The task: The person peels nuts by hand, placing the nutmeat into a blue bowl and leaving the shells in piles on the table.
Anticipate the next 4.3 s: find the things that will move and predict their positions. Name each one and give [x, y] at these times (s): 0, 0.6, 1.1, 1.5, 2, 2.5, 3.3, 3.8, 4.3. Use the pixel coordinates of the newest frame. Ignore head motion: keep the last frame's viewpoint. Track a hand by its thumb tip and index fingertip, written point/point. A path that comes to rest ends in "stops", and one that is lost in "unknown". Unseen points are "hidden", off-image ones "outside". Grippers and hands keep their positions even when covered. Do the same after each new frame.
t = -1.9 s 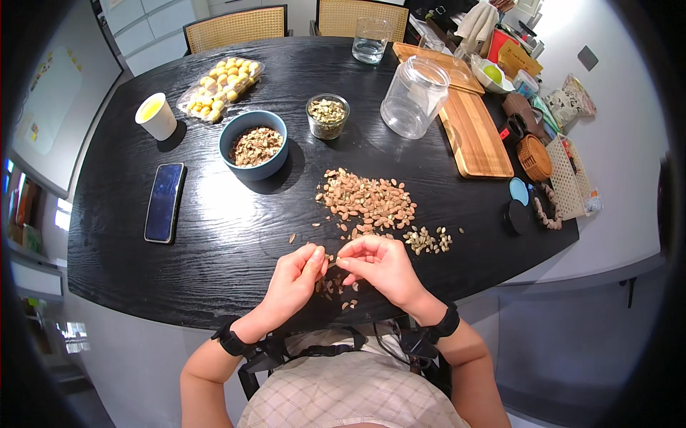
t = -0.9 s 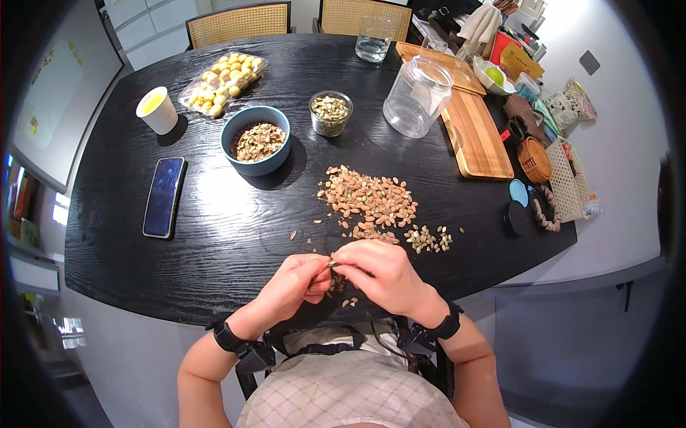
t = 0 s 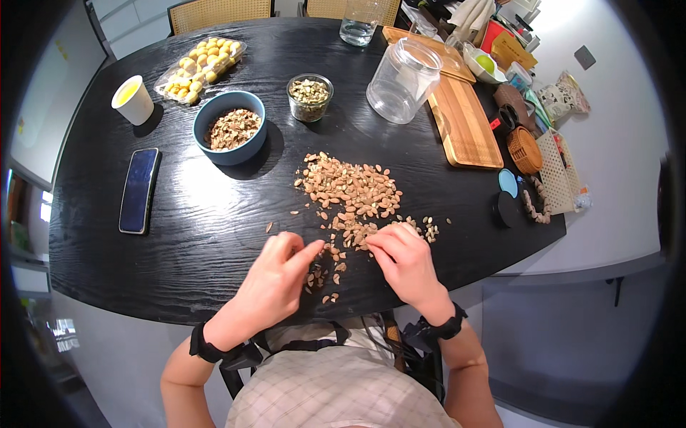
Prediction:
pumpkin seed: hidden hidden hidden [324, 251] [336, 263] [332, 260] [334, 254] [329, 258] [326, 257]
left hand: [301, 269]/[320, 243] [314, 259]/[323, 249] [297, 258]/[311, 241] [314, 252]/[316, 244] [329, 255]/[335, 268] [328, 255]/[331, 268] [328, 254]/[334, 264] [325, 252]/[325, 269] [324, 252]/[320, 274]
right hand: [374, 245]/[374, 240] [366, 246]/[364, 238] [358, 256]/[358, 249] [339, 255]/[341, 250] [344, 264]/[334, 255] [341, 263]/[333, 258] [343, 250]/[335, 248] [334, 260]/[328, 257] [337, 264]/[333, 257]

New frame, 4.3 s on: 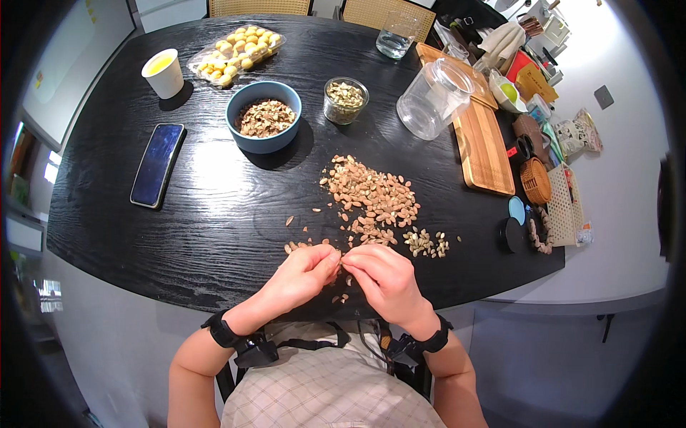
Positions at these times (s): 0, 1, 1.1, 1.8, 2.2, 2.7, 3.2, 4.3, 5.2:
pumpkin seed: [342, 257] [369, 257] [367, 263] [363, 248] [387, 257] [426, 242] hidden hidden hidden
left hand: [341, 252]/[334, 273] [318, 252]/[309, 255] [314, 252]/[306, 255] [279, 245]/[296, 244] [289, 248]/[294, 241] [311, 255]/[317, 247] [342, 260]/[342, 267] [349, 255]/[344, 277] [348, 266]/[344, 284]
right hand: [352, 265]/[351, 257] [377, 260]/[377, 255] [376, 263]/[376, 258] [368, 254]/[371, 249] [395, 256]/[393, 250] [429, 244]/[434, 240] [370, 257]/[371, 253] [360, 264]/[353, 259] [350, 270]/[354, 270]

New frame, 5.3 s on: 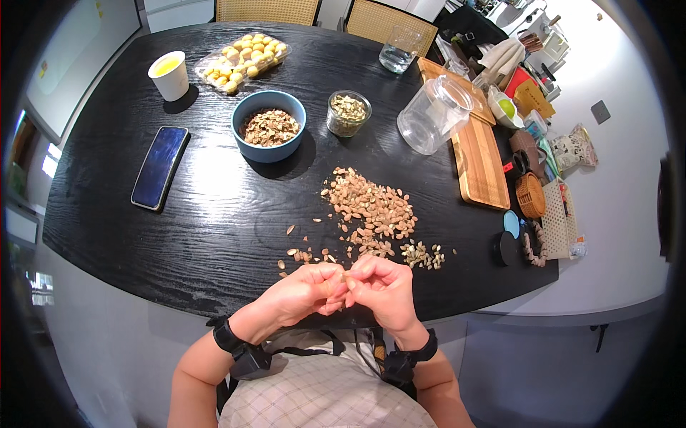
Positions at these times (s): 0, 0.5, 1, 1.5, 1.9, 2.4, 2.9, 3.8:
pumpkin seed: [346, 276] [348, 270] [340, 262] [340, 268] [341, 267] [339, 268] [338, 266] [334, 264]
left hand: [345, 276]/[341, 292] [344, 262]/[340, 289] [334, 253]/[333, 279] [336, 257]/[333, 284] [338, 260]/[332, 284] [336, 257]/[331, 282] [333, 257]/[320, 284] [325, 248]/[321, 279]
right hand: [349, 279]/[352, 279] [349, 278]/[345, 270] [349, 268]/[342, 261] [348, 273]/[341, 268] [348, 274]/[343, 269] [344, 272]/[342, 266] [343, 273]/[341, 266] [343, 262]/[338, 259]

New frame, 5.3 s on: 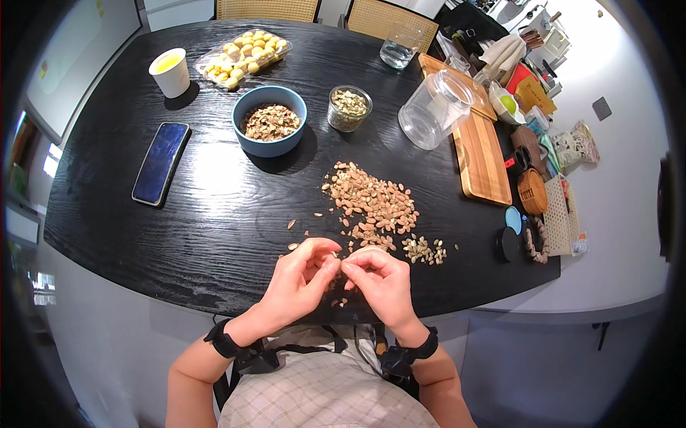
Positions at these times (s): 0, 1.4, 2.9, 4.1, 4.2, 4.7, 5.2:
pumpkin seed: [340, 260] [337, 273] [334, 259] [422, 250] hidden hidden hidden
left hand: [332, 255]/[333, 263] [332, 261]/[335, 273] [329, 256]/[327, 260] [314, 262]/[317, 256] [324, 268]/[326, 261] [351, 262]/[351, 279] [344, 263]/[344, 280]
right hand: [346, 264]/[344, 261] [344, 271]/[339, 266] [341, 263]/[342, 259] [423, 252]/[425, 249] [397, 261]/[400, 256] [363, 267]/[364, 261] [358, 271]/[354, 263]

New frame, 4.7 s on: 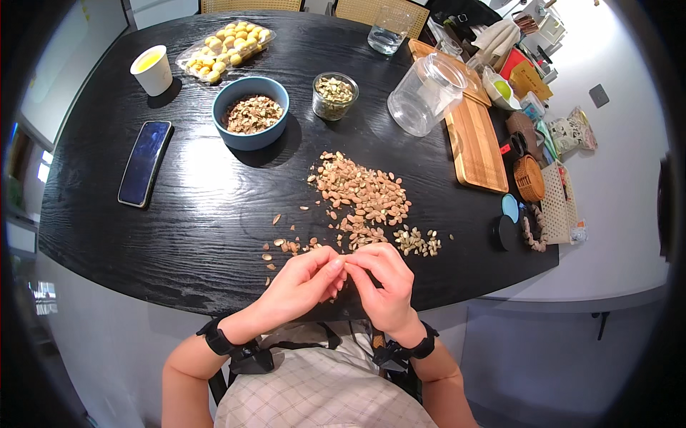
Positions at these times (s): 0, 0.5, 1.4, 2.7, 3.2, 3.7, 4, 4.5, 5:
pumpkin seed: [344, 259] [342, 264] [335, 263] [323, 258] [330, 259] [377, 245] hidden hidden hidden
left hand: [340, 257]/[341, 275] [332, 259]/[334, 276] [332, 259]/[332, 278] [321, 257]/[315, 273] [326, 259]/[319, 278] [302, 255]/[290, 256] [317, 255]/[307, 254] [334, 243]/[331, 269] [325, 247]/[321, 267]
right hand: [352, 262]/[353, 256] [348, 266]/[343, 258] [338, 267]/[340, 265] [338, 258]/[335, 249] [344, 262]/[344, 258] [388, 246]/[390, 241] [379, 243]/[383, 235] [349, 260]/[348, 248] [338, 254]/[332, 245]

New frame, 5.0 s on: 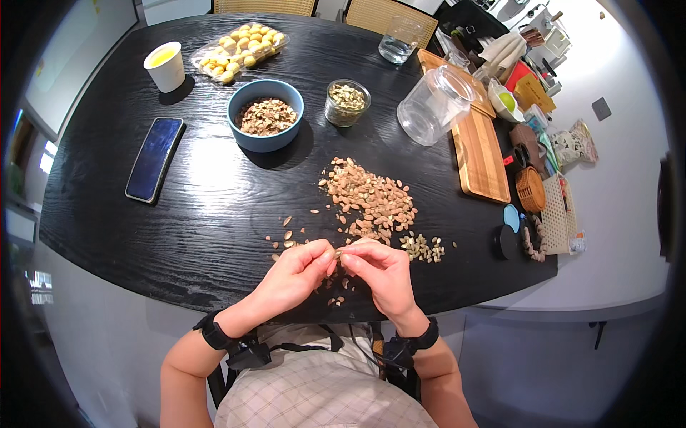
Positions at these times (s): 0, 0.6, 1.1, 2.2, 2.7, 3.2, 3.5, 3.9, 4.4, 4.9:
pumpkin seed: [338, 255] [330, 260] [324, 256] [422, 240] hidden hidden hidden hidden hidden hidden
pumpkin seed: hidden hidden hidden hidden hidden [354, 262] [341, 257] [338, 259] [330, 255] [327, 250]
left hand: [333, 250]/[329, 270] [328, 259]/[320, 274] [320, 258]/[310, 274] [299, 251]/[292, 249] [317, 256]/[316, 252] [346, 261]/[342, 265] [337, 253]/[337, 266] [333, 253]/[332, 268] [327, 257]/[317, 266] [324, 255]/[314, 262]
right hand: [346, 257]/[340, 249] [337, 263]/[333, 260] [336, 253]/[331, 255] [424, 240]/[425, 238] [406, 234]/[407, 232] [363, 261]/[361, 256] [348, 256]/[341, 250] [346, 264]/[338, 255] [342, 263]/[340, 256] [342, 267]/[334, 255]

